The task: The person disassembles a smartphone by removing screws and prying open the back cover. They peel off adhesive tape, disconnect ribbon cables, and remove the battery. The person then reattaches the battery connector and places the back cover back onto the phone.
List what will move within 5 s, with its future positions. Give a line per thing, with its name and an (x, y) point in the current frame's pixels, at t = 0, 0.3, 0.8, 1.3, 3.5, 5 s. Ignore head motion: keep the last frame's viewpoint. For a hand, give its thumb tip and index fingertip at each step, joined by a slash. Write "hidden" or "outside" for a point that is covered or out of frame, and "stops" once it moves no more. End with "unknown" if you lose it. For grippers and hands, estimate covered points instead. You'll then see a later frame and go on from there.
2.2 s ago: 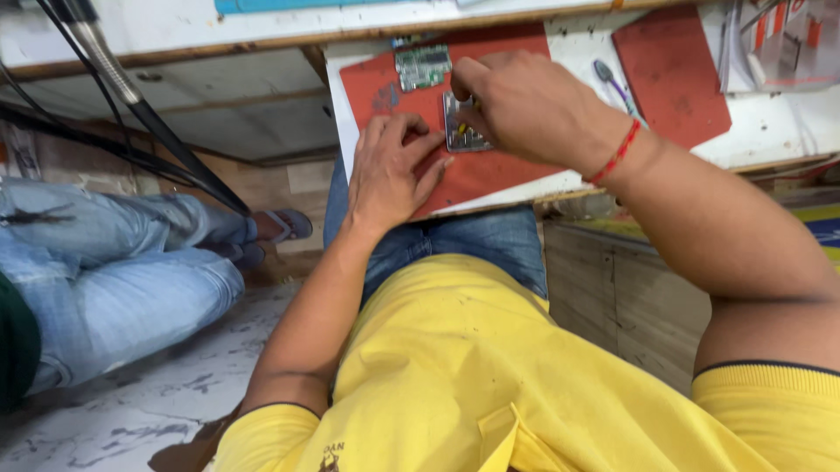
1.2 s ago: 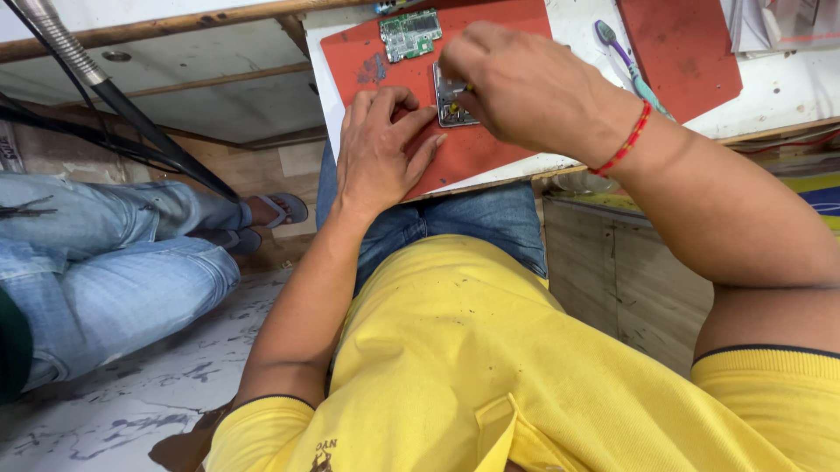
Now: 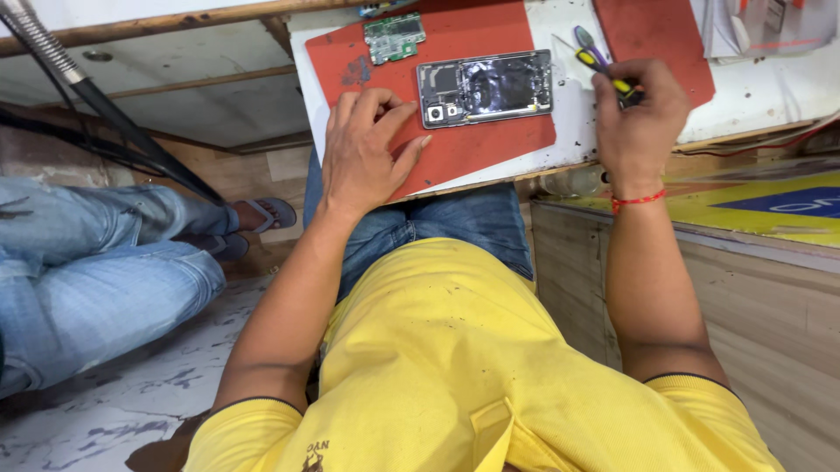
opened smartphone: (484, 89) (483, 86) (493, 102) (451, 100) (516, 63) (474, 143)
yellow and black screwdriver: (604, 71) (597, 78) (584, 91) (568, 107) stops
black motherboard cover plate: (441, 83) (441, 83) (447, 83) hidden outside (487, 86)
left hand: (425, 144)/(413, 109) (415, 132)/(402, 105) (363, 121)/(376, 103) (385, 69)/(413, 35) outside (475, 126)/(479, 130)
right hand: (598, 78)/(616, 73) (516, 119)/(529, 49) (518, 110)/(511, 89) (489, 140)/(461, 111) (537, 93)/(530, 60) (497, 76)/(495, 66)

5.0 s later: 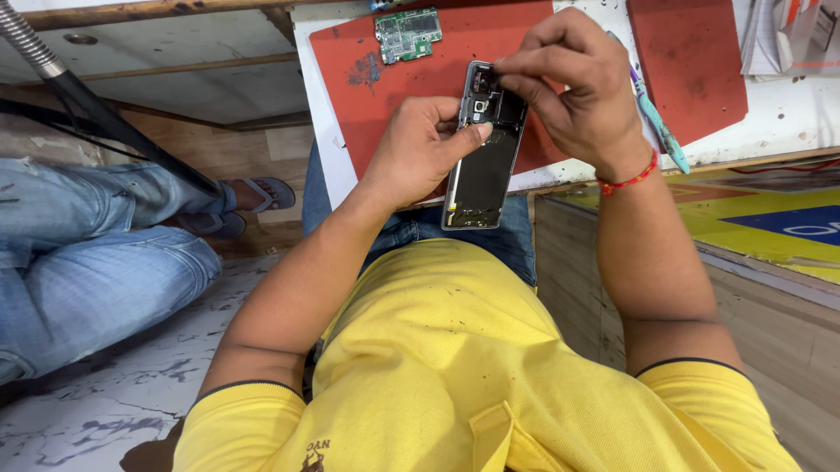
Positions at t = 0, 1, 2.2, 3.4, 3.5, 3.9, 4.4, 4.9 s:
opened smartphone: (484, 147) (479, 158) (480, 140) (480, 128) (483, 130) stops
black motherboard cover plate: (505, 98) (502, 113) (503, 92) (495, 77) (499, 80) (500, 81) stops
left hand: (487, 130)/(491, 133) (486, 138)/(491, 140) (476, 120)/(484, 122) (473, 124)/(479, 112) (473, 129)/(479, 114) (473, 130)/(479, 116) (476, 131)/(486, 114) (479, 135)/(486, 122)
right hand: (513, 79)/(512, 69) (498, 78)/(503, 72) (531, 38)/(533, 30) unknown

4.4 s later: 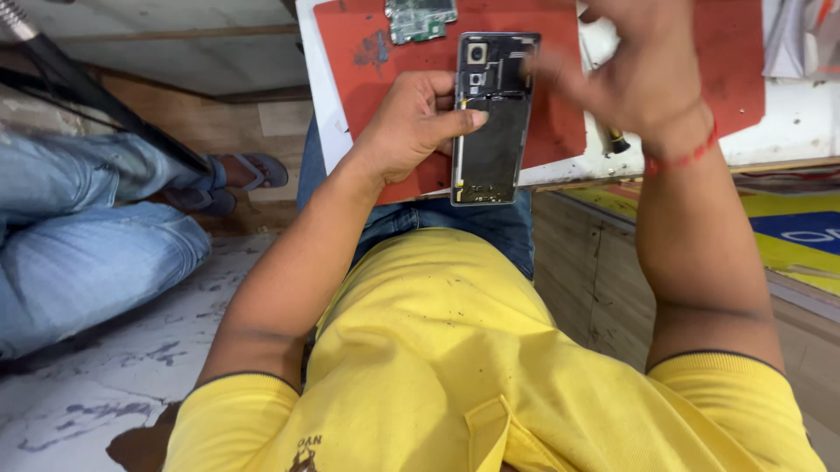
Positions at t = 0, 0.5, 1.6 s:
opened smartphone: (493, 118) (490, 118) (475, 105)
yellow and black screwdriver: (614, 136) hidden (641, 71)
left hand: (482, 114)/(492, 97) (484, 118)/(491, 105) (485, 142)/(471, 49)
right hand: (539, 66)/(583, 17) (522, 98)/(535, 40) (642, 97)/(650, 82)

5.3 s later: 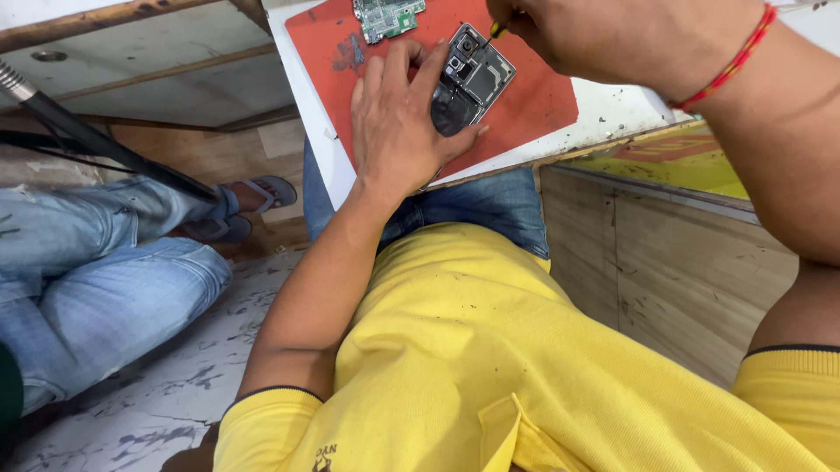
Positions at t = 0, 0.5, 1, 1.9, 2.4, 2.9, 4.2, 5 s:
opened smartphone: (454, 100) (454, 98) (456, 100) (504, 82) (443, 85) stops
yellow and black screwdriver: hidden hidden (540, 8) (565, 46) (579, 66) stops
black motherboard cover plate: (483, 75) (483, 73) (486, 70) (478, 49) (473, 35) (484, 28) (485, 42) hidden
left hand: (478, 131)/(446, 43) (479, 132)/(445, 45) (481, 141)/(432, 56) (469, 110)/(484, 79) (436, 103)/(434, 92) stops

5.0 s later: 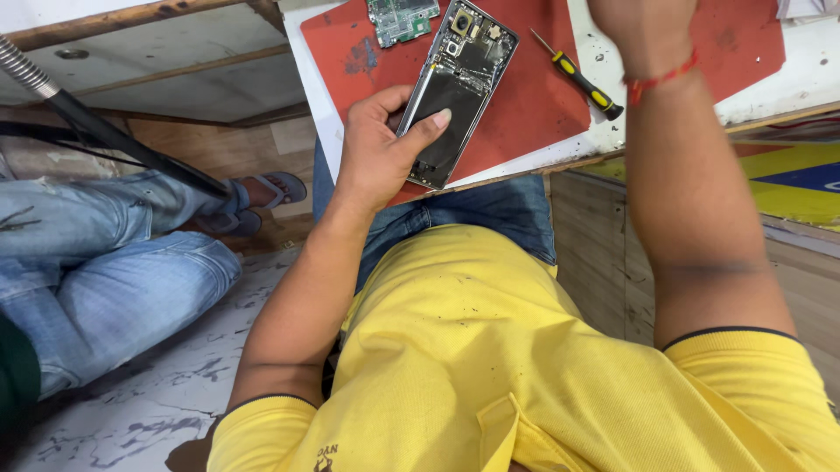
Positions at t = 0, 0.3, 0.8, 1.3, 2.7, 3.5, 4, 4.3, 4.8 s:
left hand: (446, 116)/(444, 104) (439, 121)/(439, 110) (417, 98)/(448, 70) (418, 100)/(464, 89) (431, 115)/(469, 106) (442, 120)/(476, 96) (431, 112)/(470, 90) (432, 111)/(474, 92) (399, 90)/(454, 84)

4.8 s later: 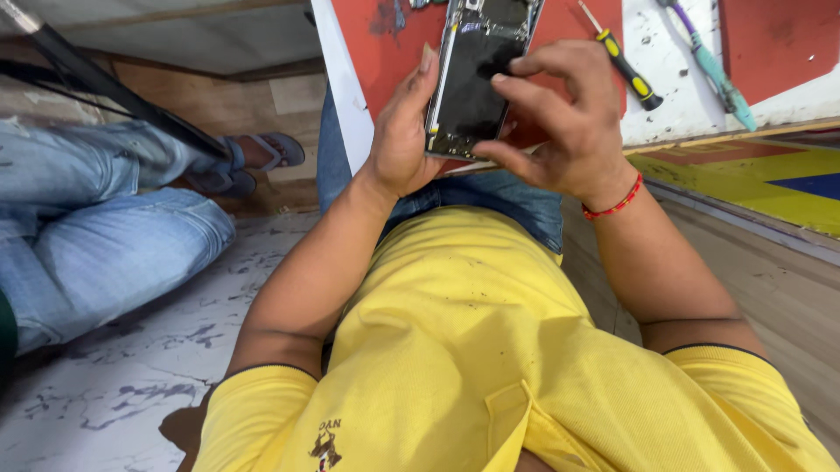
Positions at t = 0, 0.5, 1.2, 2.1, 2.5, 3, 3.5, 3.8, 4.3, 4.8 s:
opened smartphone: (480, 66) (475, 66) (493, 69) (501, 65) (507, 68) (508, 72) (503, 70) stops
left hand: (425, 54)/(484, 52) (412, 49)/(486, 48) (449, 68)/(502, 71) (454, 73)/(503, 62) (474, 95)/(502, 58) (483, 118)/(504, 66) (474, 109)/(497, 61) (474, 112)/(495, 62) (466, 101)/(489, 56) (466, 98)/(494, 54)
right hand: (486, 128)/(511, 74) (494, 103)/(497, 79) (542, 17)/(550, 6) (541, 17)/outside (537, 27)/(555, 14) (543, 20)/(546, 29) (537, 37)/(553, 11) (538, 26)/(550, 23) (535, 30)/(554, 1) (528, 30)/(538, 34)

